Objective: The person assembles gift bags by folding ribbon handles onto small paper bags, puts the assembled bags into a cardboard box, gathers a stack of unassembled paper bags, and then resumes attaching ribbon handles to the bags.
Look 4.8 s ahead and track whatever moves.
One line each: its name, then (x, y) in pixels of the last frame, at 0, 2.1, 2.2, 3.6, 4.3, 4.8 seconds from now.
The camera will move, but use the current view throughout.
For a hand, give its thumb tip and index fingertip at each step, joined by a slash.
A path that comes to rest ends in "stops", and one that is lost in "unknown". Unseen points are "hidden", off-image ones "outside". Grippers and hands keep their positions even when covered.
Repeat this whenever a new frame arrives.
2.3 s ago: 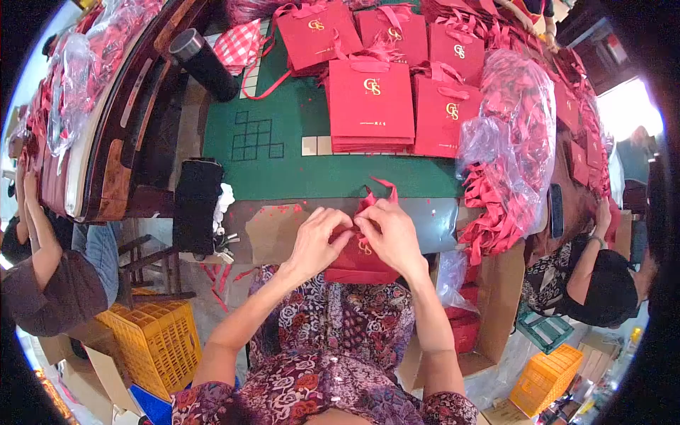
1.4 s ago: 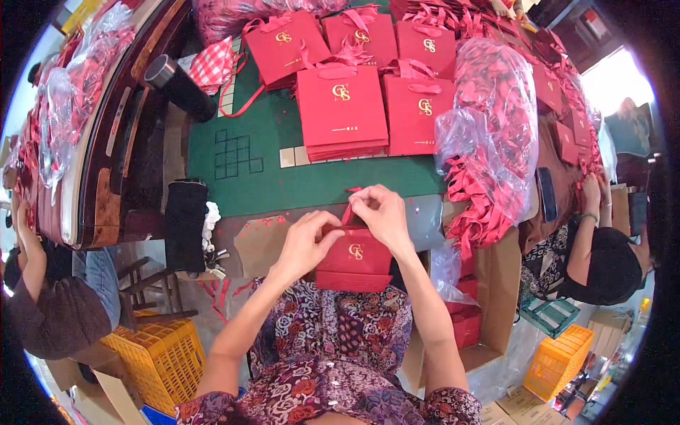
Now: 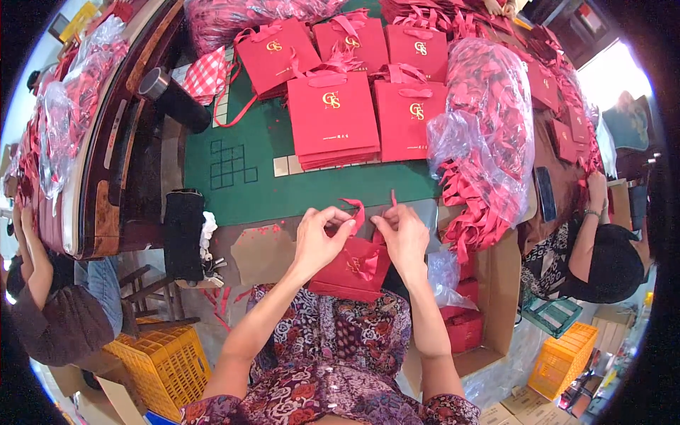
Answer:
red gift bag with ribbon handles: (351, 267) (324, 277) (321, 274) (339, 279) (334, 288) (340, 295)
left hand: (351, 224)/(346, 219) (304, 268)/(310, 246) (300, 265)/(308, 247) (322, 291)/(324, 265) (314, 300)/(320, 278) (323, 308)/(326, 287)
right hand: (379, 218)/(389, 219) (381, 197)/(378, 190) (385, 201)/(382, 195) (341, 220)/(345, 223) (352, 214)/(357, 218) (354, 215)/(360, 219)

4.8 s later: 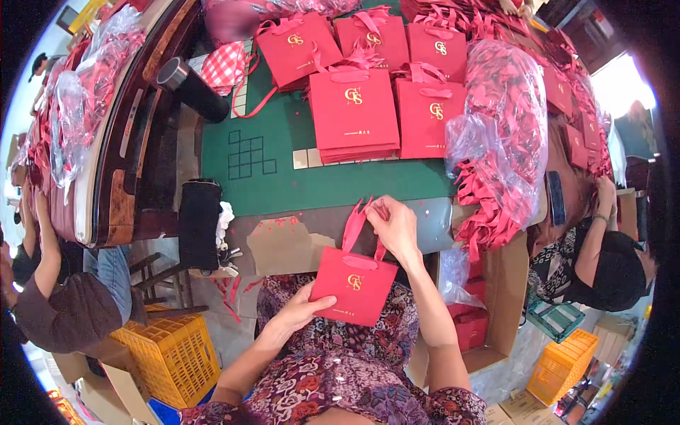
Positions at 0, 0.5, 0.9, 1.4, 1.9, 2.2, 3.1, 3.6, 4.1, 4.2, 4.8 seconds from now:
red gift bag with ribbon handles: (353, 287) (335, 278) (309, 159) (351, 106) (353, 103) (350, 110) (349, 114) (306, 188) (271, 219) stops
stack of red gift bags with handles: (354, 114) (354, 114) (354, 114) (354, 114) (354, 114) (354, 114) (351, 123) (321, 184) (302, 216) stops
left hand: (335, 299)/(338, 279) (314, 282)/(318, 267) (277, 171)/(279, 157) (326, 115)/(319, 110) (329, 120)/(311, 113) (322, 120)/(307, 120) (329, 128)/(330, 122) (288, 203)/(301, 184) (266, 246)/(271, 214) (265, 248)/(269, 216) (264, 249)/(268, 221)
right hand: (369, 209)/(375, 212) (391, 221)/(401, 206) (354, 247)/(357, 235) (376, 183)/(390, 162) (373, 113)/(379, 98) (368, 118)/(374, 105) (371, 128)/(376, 113) (356, 229)/(372, 222) (344, 261)/(358, 244) (342, 263)/(355, 241) (345, 256)/(351, 240)

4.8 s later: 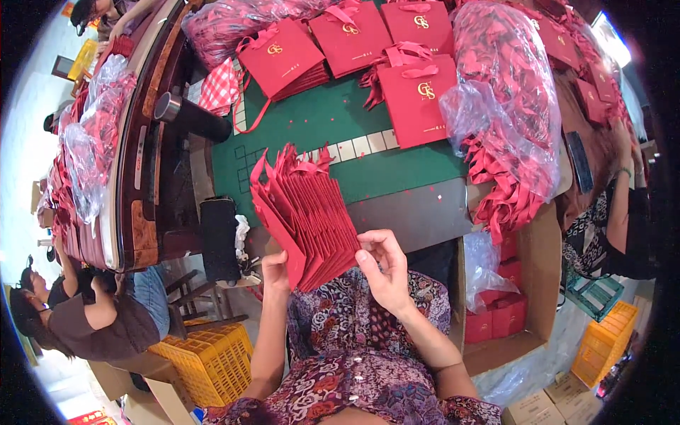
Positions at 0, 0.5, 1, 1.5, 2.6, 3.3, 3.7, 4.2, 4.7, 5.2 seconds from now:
red gift bag with ribbon handles: (277, 229) (279, 231) (285, 237) (290, 238) (339, 112) (324, 97) (336, 93) stops
stack of red gift bags with handles: (307, 224) (309, 226) (313, 227) (317, 226) (345, 121) (329, 113) (343, 118) stops
crumpled clear plastic wrapper: (483, 270) (483, 270) (483, 270) (483, 270) (483, 270) (483, 270) (483, 270) (465, 252) (477, 250) (470, 247)
left hand: (284, 255)/(287, 227) (286, 255)/(287, 227) (289, 256)/(287, 223) (288, 258)/(291, 227) (325, 126)/(327, 117) (302, 107)/(308, 103) (303, 178)/(289, 157) (439, 314)/(454, 311) (454, 270)/(458, 256) (459, 275)/(460, 268)
right hand: (355, 254)/(360, 237) (358, 252)/(365, 240) (351, 256)/(366, 239) (343, 264)/(370, 233) (373, 195)/(393, 169) (391, 218)/(399, 199) (473, 293)/(488, 292) (447, 275)/(456, 278) (439, 256)/(445, 244) (440, 289)/(448, 286)

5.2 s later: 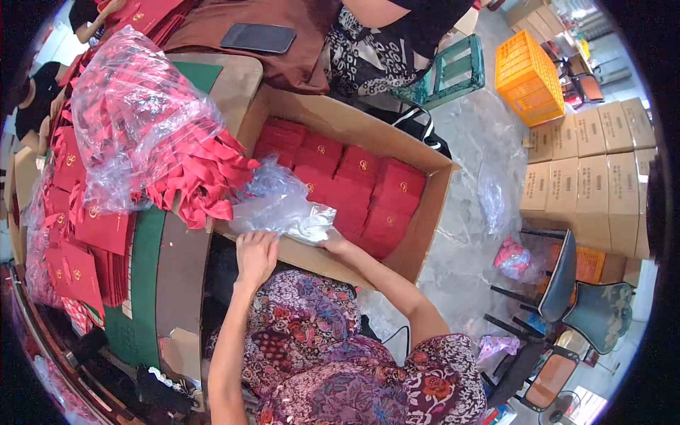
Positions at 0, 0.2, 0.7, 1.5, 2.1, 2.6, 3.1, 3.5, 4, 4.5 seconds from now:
thick stack of flat red paper bags: (384, 228) (384, 228) (384, 228) (384, 228) (384, 228) (379, 228) (378, 227) (370, 213) (240, 349) (182, 382)
small stack of flat red paper bags: (401, 186) (401, 186) (401, 186) (401, 186) (401, 186) (397, 184) (398, 184) (404, 171) (250, 331) (126, 376)
left hand: (282, 241)/(279, 234) (264, 249)/(263, 244) (272, 249)/(271, 242) (274, 253)/(274, 244) (273, 253)/(273, 245) (272, 253)/(272, 245) (273, 253)/(272, 247) (274, 248)/(272, 245) (254, 256)/(273, 248) (168, 354)/(177, 335)
right hand: (320, 241)/(328, 228) (318, 245)/(320, 237) (374, 196)/(373, 182) (387, 189)/(382, 183) (391, 185)/(388, 179) (402, 219)/(383, 192) (394, 222)/(387, 202) (395, 206)/(389, 187) (348, 254)/(340, 239) (191, 335)/(183, 341)

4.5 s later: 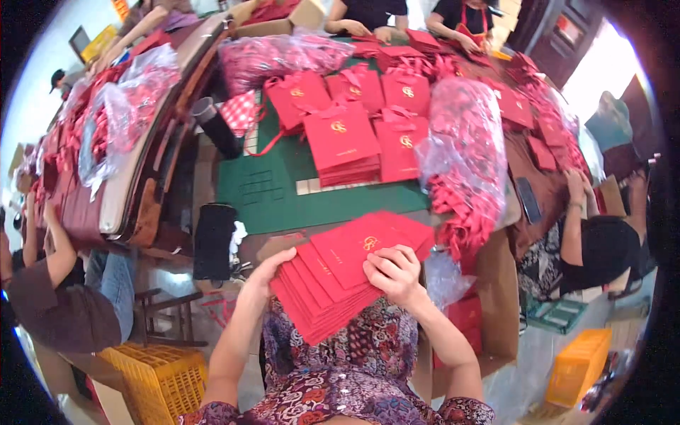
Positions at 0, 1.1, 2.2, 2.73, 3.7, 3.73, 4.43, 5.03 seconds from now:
thick stack of flat red paper bags: (327, 280) (291, 271) (273, 274) (273, 242) (266, 256) (265, 256) (266, 240) (277, 239)
small stack of flat red paper bags: (398, 236) (335, 224) (292, 215) (276, 189) (275, 188) (274, 186) (276, 165) (269, 167)
single flat red paper bag: (353, 251) (308, 258) (271, 271) (274, 234) (262, 247) (261, 247) (263, 230) (278, 219)
left hand: (290, 244)/(304, 247) (280, 256)/(280, 246) (249, 286)/(243, 265) (257, 251)/(250, 237) (247, 263)/(239, 247) (245, 265)/(238, 249) (247, 253)/(242, 241) (261, 243)/(250, 226)
right hand: (371, 272)/(368, 268) (318, 274)/(320, 280) (292, 278)/(292, 281) (314, 248)/(294, 234) (292, 200)/(300, 197) (291, 197)/(299, 195) (290, 178)/(307, 168) (296, 210)/(302, 198)

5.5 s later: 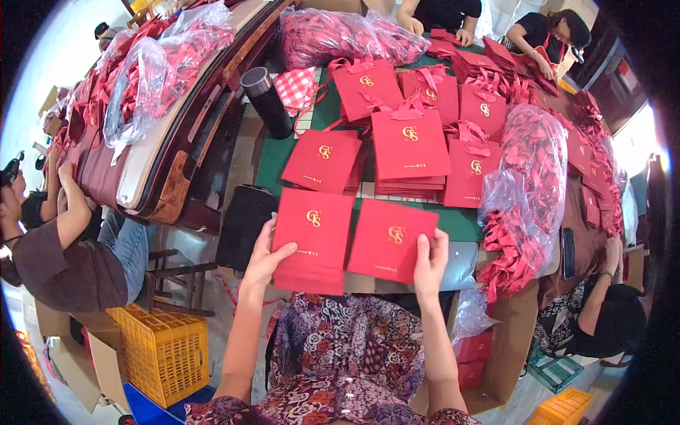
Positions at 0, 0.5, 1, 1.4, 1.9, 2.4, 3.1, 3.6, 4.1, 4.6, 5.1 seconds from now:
single flat red paper bag: (392, 241) (383, 260) (378, 257) (378, 257) (378, 257) (373, 254) (393, 266) (396, 278) (399, 283) (388, 296) (385, 291)
red ribbon handle: hidden hidden hidden hidden hidden (492, 289) (464, 277) (461, 291) (461, 289) (433, 277) (425, 285)
left hand: (298, 246)/(284, 217) (297, 243)/(281, 214) (291, 201)/(278, 178) (316, 166)/(300, 154) (344, 213)/(344, 192) (394, 310)/(404, 288) (402, 292)/(411, 266) (406, 272)/(407, 240) (404, 267)/(412, 254) (408, 274)/(409, 263) (413, 291)/(417, 287)
right hand: (421, 236)/(424, 228) (410, 250)/(423, 236) (407, 256)/(425, 238) (409, 287)/(422, 271) (439, 289)/(445, 281) (484, 298)/(489, 291) (422, 288)/(423, 279) (423, 264)/(426, 261) (420, 267)/(423, 263) (420, 271)/(425, 264) (420, 282)/(418, 280)

